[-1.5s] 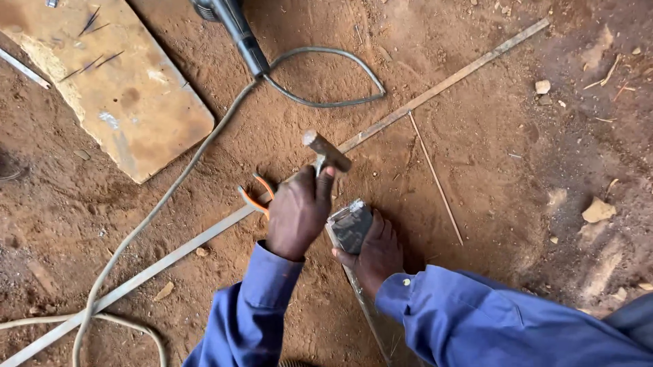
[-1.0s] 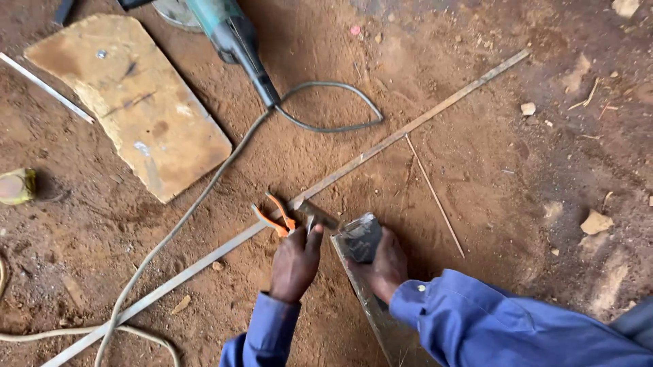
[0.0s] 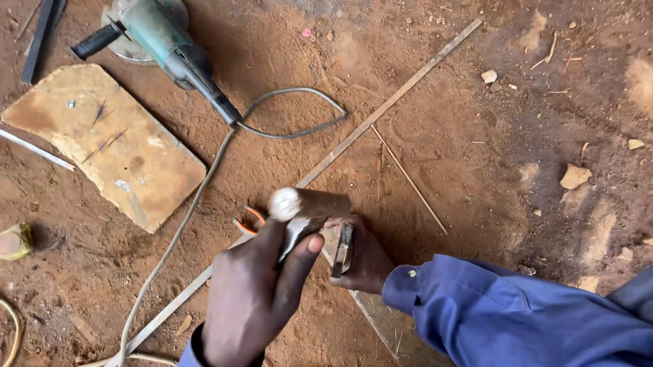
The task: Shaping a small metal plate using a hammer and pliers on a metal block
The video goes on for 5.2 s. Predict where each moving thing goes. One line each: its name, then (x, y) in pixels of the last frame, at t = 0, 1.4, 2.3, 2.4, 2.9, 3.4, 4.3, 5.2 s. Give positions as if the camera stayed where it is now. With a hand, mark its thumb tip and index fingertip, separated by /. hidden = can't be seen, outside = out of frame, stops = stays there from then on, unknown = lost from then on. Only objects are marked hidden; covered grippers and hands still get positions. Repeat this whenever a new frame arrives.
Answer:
small metal hammer: (303, 214) (285, 290) (283, 311) (304, 291) (280, 284) (304, 245) (244, 291) (238, 300)
small metal plate with folded edges: (343, 249) (336, 249) (338, 249) (339, 248) (338, 251) (336, 255) (331, 236) (278, 262)
left hand: (318, 244)/(282, 265) (296, 311)/(277, 307) (301, 322)/(288, 316) (308, 308)/(285, 310) (295, 300)/(278, 301) (320, 262)/(297, 256) (253, 300)/(276, 321) (244, 304)/(267, 320)
right hand: (329, 278)/(333, 225) (325, 280)/(329, 232) (320, 282)/(329, 231) (323, 279)/(328, 232) (329, 281)/(328, 234) (324, 282)/(330, 234) (345, 221)/(304, 208) (288, 285)/(252, 262)

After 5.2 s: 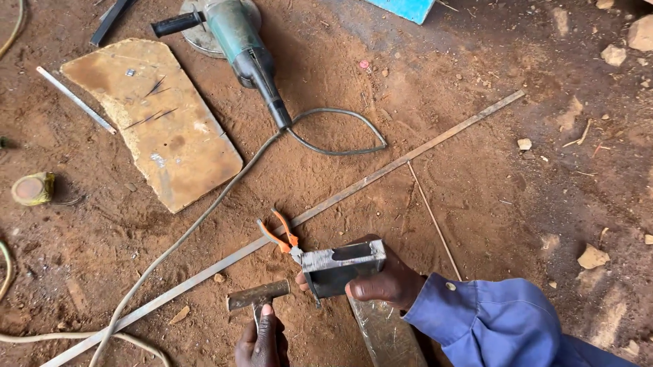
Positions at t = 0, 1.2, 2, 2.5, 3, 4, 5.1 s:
small metal hammer: (259, 301) (258, 298) (309, 285) (343, 270) (329, 269) (337, 274) (339, 270)
small metal plate with folded edges: (343, 269) (340, 278) (380, 284) (386, 282) (386, 280) stops
left hand: (265, 305)/(283, 328) (265, 301)/(281, 328) (322, 301)/(317, 317) (353, 290)/(338, 283) (342, 288)/(332, 288) (349, 291)/(332, 300) (348, 287)/(335, 265)
right hand: (354, 294)/(312, 263) (339, 232)/(292, 250) (372, 263)/(386, 251) (377, 263)/(385, 265) (379, 262)/(382, 259) (378, 262)/(386, 253) (375, 260)/(383, 253)

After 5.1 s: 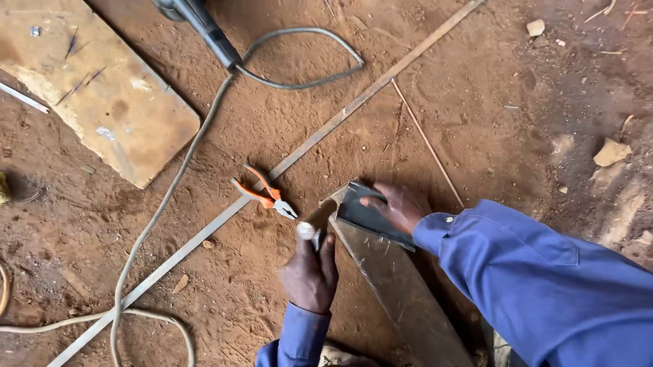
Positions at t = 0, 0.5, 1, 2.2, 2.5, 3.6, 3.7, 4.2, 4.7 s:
small metal hammer: (316, 223) (303, 227) (314, 229) (326, 219) (331, 197) (325, 179) (332, 185) (332, 202) (327, 216)
left hand: (328, 239)/(310, 218) (316, 243)/(299, 234) (325, 243)/(317, 226) (337, 232)/(321, 234) (344, 215)/(325, 217) (338, 195)/(324, 173) (345, 200)/(330, 180) (344, 217)/(324, 212) (339, 232)/(319, 243)
right hand: (360, 201)/(372, 190) (362, 200)/(371, 195) (363, 199)/(375, 185) (361, 200)/(373, 184) (361, 198)/(370, 192) (362, 197)/(362, 181) (360, 197)/(359, 179) (362, 198)/(362, 181) (359, 196)/(364, 187)

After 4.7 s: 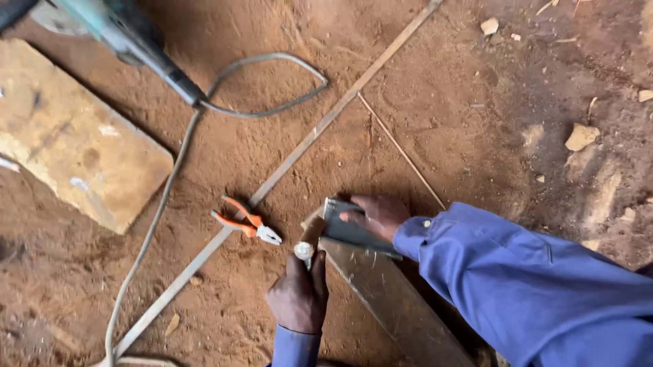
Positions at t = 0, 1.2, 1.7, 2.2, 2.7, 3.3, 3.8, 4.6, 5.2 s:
small metal hammer: (308, 242) (316, 229) (311, 251) (307, 239) (300, 265) (309, 242) (326, 234) (332, 205) (264, 242)
left hand: (321, 256)/(303, 269) (328, 241)/(308, 251) (324, 259)/(313, 237) (321, 251)/(303, 263) (314, 270)/(299, 276) (323, 255)/(305, 269) (333, 246)/(312, 260) (343, 218)/(323, 229) (279, 251)/(287, 273)
right hand: (339, 215)/(345, 204) (341, 216)/(339, 197) (342, 216)/(340, 197) (341, 217)/(341, 198) (341, 217)/(354, 201) (342, 219)/(361, 214) (342, 221)/(362, 216) (345, 217)/(359, 213) (343, 201)/(354, 208)

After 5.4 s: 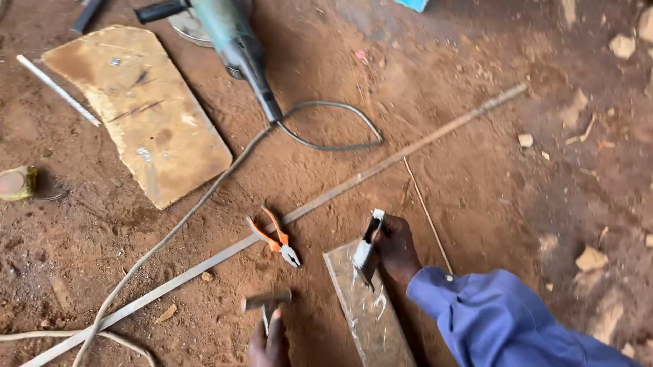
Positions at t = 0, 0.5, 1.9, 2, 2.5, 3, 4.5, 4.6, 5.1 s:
small metal hammer: (266, 304) (263, 306) (347, 274) (336, 274) (336, 282) (344, 280) (286, 252) (320, 269) (282, 237)
small metal plate with folded edges: (368, 248) (341, 265) (379, 281) (376, 281) (374, 280) (375, 283) (358, 268) (360, 270) (367, 252)
left hand: (275, 313)/(285, 330) (271, 312)/(277, 328) (352, 288)/(332, 297) (346, 293)/(327, 300) (341, 298)/(324, 307) (348, 294)/(328, 300) (302, 266)/(305, 281) (323, 274)/(323, 297) (291, 260)/(289, 287)
right hand: (370, 228)/(375, 239) (341, 258)/(336, 252) (365, 274)/(377, 264) (363, 274)/(379, 254) (362, 272)/(384, 250) (361, 274)/(379, 257) (380, 279)/(370, 262) (373, 273)/(374, 266) (367, 259)/(366, 254)

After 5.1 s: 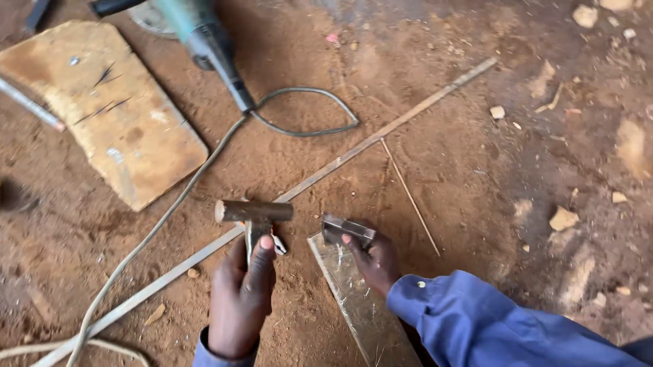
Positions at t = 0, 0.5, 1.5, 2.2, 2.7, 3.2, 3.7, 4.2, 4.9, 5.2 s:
small metal hammer: (255, 218) (398, 287) (293, 245) (274, 223) (269, 250) (271, 293) (263, 293) stops
small metal plate with folded edges: (347, 230) (353, 252) (349, 243) (350, 244) (349, 243) (345, 251) (338, 266) (330, 263) (318, 262) (321, 259)
left hand: (267, 240)/(267, 268) (399, 303)/(369, 293) (310, 272)/(294, 262) (286, 249)/(284, 276) (276, 264)/(282, 286) (273, 293)/(264, 317) (321, 280)/(317, 297) (316, 282)/(315, 296) (308, 285)/(313, 288) (308, 282)/(310, 293)
right hand: (347, 237)/(347, 232) (355, 254)/(355, 223) (349, 249)/(354, 242) (346, 250)/(349, 226) (350, 247)/(344, 244) (346, 252)/(342, 248) (338, 260)/(357, 244) (363, 227)/(328, 235) (349, 237)/(323, 246) (341, 258)/(334, 245)

